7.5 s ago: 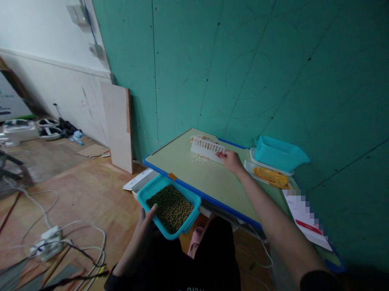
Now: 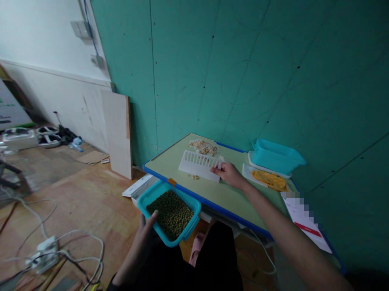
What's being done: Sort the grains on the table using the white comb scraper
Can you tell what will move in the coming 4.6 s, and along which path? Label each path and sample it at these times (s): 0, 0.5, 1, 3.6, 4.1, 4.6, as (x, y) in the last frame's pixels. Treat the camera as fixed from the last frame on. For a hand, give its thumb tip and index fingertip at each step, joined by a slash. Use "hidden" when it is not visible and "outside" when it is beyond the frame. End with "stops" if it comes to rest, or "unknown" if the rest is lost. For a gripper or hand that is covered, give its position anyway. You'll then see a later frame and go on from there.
white comb scraper: (200, 166) (218, 176) (224, 182) (209, 152) (206, 153) (204, 154)
teal container of green and yellow beans: (170, 212) (171, 212) (179, 217) (175, 219) hidden hidden
left hand: (159, 207)/(154, 203) (161, 209)/(153, 204) (166, 212)/(157, 207) (168, 211)/(159, 201) unknown
right hand: (207, 170)/(212, 175) (228, 181)/(232, 189) (234, 189)/(235, 196) (216, 155)/(218, 161) (213, 156)/(217, 163) (211, 158)/(216, 165)

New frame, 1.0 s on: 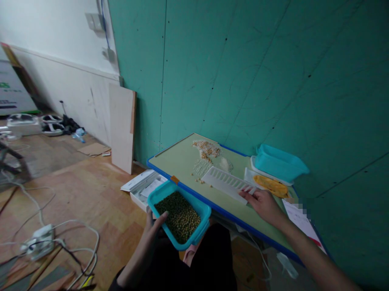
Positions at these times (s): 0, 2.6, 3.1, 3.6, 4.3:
white comb scraper: (227, 184) (213, 153) (210, 154) (208, 154) (205, 155)
right hand: (238, 191)/(237, 199) (220, 157)/(221, 163) (216, 157)/(220, 165) (214, 159)/(219, 167) (211, 160)/(218, 168)

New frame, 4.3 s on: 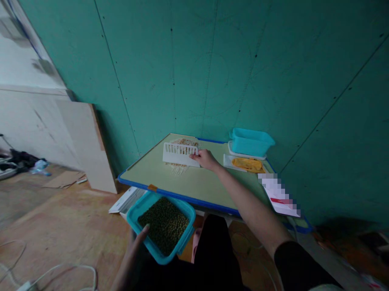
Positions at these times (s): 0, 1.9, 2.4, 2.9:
left hand: (152, 220)/(144, 213) (153, 220)/(143, 214) (149, 220)/(153, 215) (148, 220)/(152, 215)

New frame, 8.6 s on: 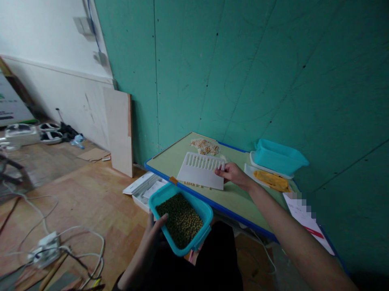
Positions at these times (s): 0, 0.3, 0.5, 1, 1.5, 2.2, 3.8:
white comb scraper: (202, 171) (214, 174) (226, 177) (235, 198) (226, 192) (217, 188) (209, 183)
teal container of green and yellow beans: hidden (186, 222) (189, 222) (191, 224) (190, 223) (182, 218) (179, 217)
right hand: (211, 173)/(214, 176) (225, 177)/(226, 181) (238, 180)/(238, 187) (246, 204)/(247, 215) (236, 198)/(239, 211) (227, 192)/(232, 208) (217, 189)/(221, 200)

